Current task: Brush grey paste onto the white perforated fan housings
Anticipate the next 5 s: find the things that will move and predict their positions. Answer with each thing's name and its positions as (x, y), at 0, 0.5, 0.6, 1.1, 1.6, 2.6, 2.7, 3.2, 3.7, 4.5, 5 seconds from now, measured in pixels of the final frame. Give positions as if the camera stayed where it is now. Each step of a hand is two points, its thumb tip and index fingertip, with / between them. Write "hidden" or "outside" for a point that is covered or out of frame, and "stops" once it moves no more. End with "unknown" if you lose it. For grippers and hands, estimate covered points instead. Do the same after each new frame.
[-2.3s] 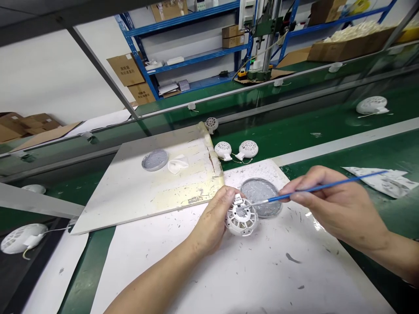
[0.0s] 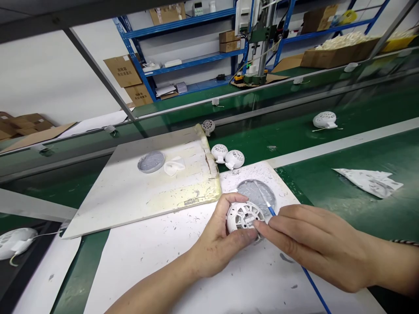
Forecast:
blue paintbrush: (298, 257) (318, 236) (345, 213) (321, 181) (292, 184) (294, 175) (300, 174) (290, 170) (285, 173) (292, 185) (326, 206)
white perforated fan housing: (245, 222) (202, 185) (154, 165) (22, 198) stops
white perforated fan housing: (234, 159) (234, 159) (234, 159) (234, 159) (218, 166) (185, 180) (188, 185) (191, 191) (223, 210) (229, 213) (233, 221)
left hand: (258, 231)/(247, 204) (203, 189)/(195, 176) (163, 170)/(153, 163) (230, 160)/(224, 150) (223, 169)/(231, 159) (196, 190)/(183, 170) (195, 194)/(187, 176) (189, 183)/(188, 174) (220, 181)/(227, 192) (233, 201)/(231, 195) (239, 217)/(236, 204)
right hand: (292, 243)/(257, 236) (300, 215)/(274, 210) (301, 197)/(283, 189) (295, 186)/(290, 188) (274, 191)/(273, 194) (282, 177)/(283, 177) (281, 177)/(282, 176) (283, 167)/(287, 168) (271, 173)/(274, 174) (263, 194)/(267, 193) (306, 208)/(298, 209)

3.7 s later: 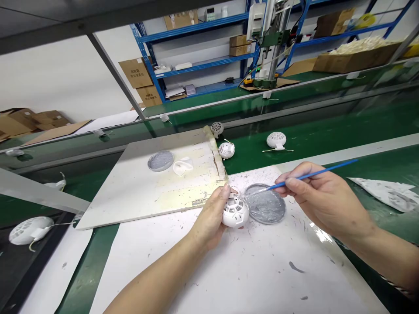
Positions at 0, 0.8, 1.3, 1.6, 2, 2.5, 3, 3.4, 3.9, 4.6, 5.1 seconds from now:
blue paintbrush: (300, 178) (307, 191) (345, 215) (342, 218) (350, 215) (357, 199) (308, 196) (303, 186) (304, 186) (304, 189) (297, 180)
white perforated fan housing: (235, 212) (241, 215) (245, 224) (243, 226) (199, 186) (119, 157) stops
white perforated fan housing: (227, 150) (227, 150) (227, 150) (227, 150) (227, 150) (227, 150) (236, 142) (212, 155) (227, 184) (231, 203) (243, 216)
left hand: (231, 183)/(236, 195) (243, 203)/(241, 198) (250, 220)/(246, 207) (250, 221)/(245, 209) (207, 181)/(203, 174) (199, 150)/(198, 139) (239, 152)/(234, 143) (199, 145)/(204, 148) (230, 196)/(222, 174) (219, 183)/(231, 189) (235, 194)/(247, 199)
right hand: (284, 177)/(287, 179) (275, 198)/(279, 198) (322, 215)/(314, 215) (316, 211)/(306, 212) (319, 208)/(308, 208) (315, 199)/(309, 196) (288, 199)/(284, 203) (293, 183)/(292, 187) (294, 185)/(294, 187) (295, 185)/(295, 190) (287, 177)/(288, 183)

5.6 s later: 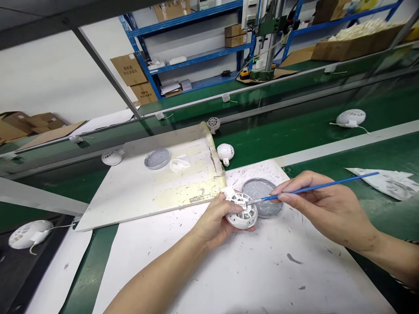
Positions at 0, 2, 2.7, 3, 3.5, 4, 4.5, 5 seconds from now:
blue paintbrush: (311, 188) hidden (314, 187) (304, 187) (294, 181) (301, 181) (305, 173) (323, 187)
white perforated fan housing: (241, 211) hidden (94, 181) stops
white perforated fan housing: (225, 152) (225, 152) (224, 137) (203, 161) (216, 180) (236, 198) (249, 210) (249, 211)
left hand: (245, 208)/(242, 195) (133, 143)/(129, 139) (232, 128)/(231, 130) (200, 148)/(204, 148) (225, 180)/(219, 168) (230, 186)/(239, 178) (246, 197)/(256, 188) (251, 206)/(256, 188)

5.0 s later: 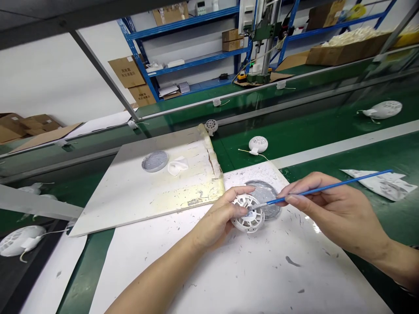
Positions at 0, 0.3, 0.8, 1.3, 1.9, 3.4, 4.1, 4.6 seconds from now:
blue paintbrush: (319, 189) (328, 196) (342, 205) (297, 235) (366, 206) (301, 179) (295, 179) (305, 182)
white perforated fan housing: (247, 214) (247, 214) (244, 210) (248, 214) hidden (58, 164) stops
white perforated fan housing: (258, 145) (258, 145) (258, 145) (258, 145) (258, 145) (213, 179) (228, 195) (240, 205)
left hand: (249, 209)/(254, 191) (256, 212)/(255, 192) (250, 212)/(250, 188) (259, 227)/(256, 193) unknown
right hand: (284, 194)/(289, 197) (285, 203)/(291, 206) (312, 206)/(319, 207) (285, 221)/(265, 222) (322, 197)/(314, 186) (291, 179)/(290, 180) (292, 172)/(292, 181) (280, 186)/(284, 188)

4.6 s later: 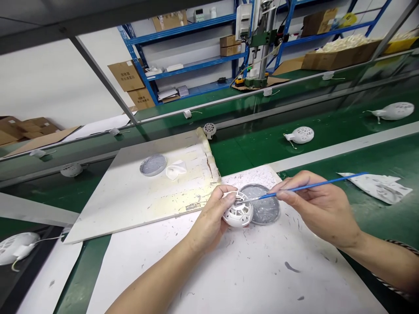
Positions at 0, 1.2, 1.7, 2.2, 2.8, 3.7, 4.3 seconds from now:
blue paintbrush: (301, 188) hidden hidden hidden (290, 190) (296, 185) (295, 183)
white perforated fan housing: (238, 210) hidden (59, 191) stops
white perforated fan housing: (209, 129) (209, 129) (205, 129) (198, 128) (187, 187) (224, 207) (231, 223)

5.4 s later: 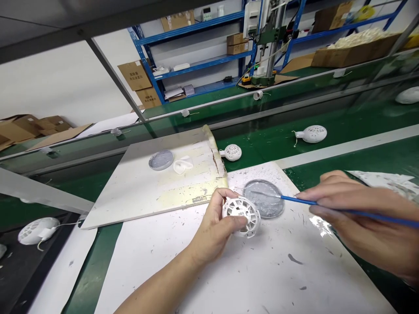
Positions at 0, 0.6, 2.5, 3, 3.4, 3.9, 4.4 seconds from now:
blue paintbrush: (337, 208) (291, 240) (365, 209) (314, 191) (304, 186) (300, 181) (308, 177)
white perforated fan housing: (241, 216) (250, 225) (107, 172) stops
white perforated fan housing: (232, 153) (232, 153) (232, 153) (217, 148) (203, 144) (221, 183) (234, 207)
left hand: (248, 219)/(235, 200) (262, 237)/(249, 212) (139, 148)/(123, 147) (247, 157)/(241, 147) (201, 136)/(199, 136) (239, 194)/(220, 169) (230, 178)/(235, 191)
right hand: (311, 208)/(304, 214) (285, 233)/(259, 232) (334, 194)/(320, 187) (295, 194)/(287, 196) (284, 190)/(280, 193) (296, 177)/(291, 184) (299, 172)/(297, 180)

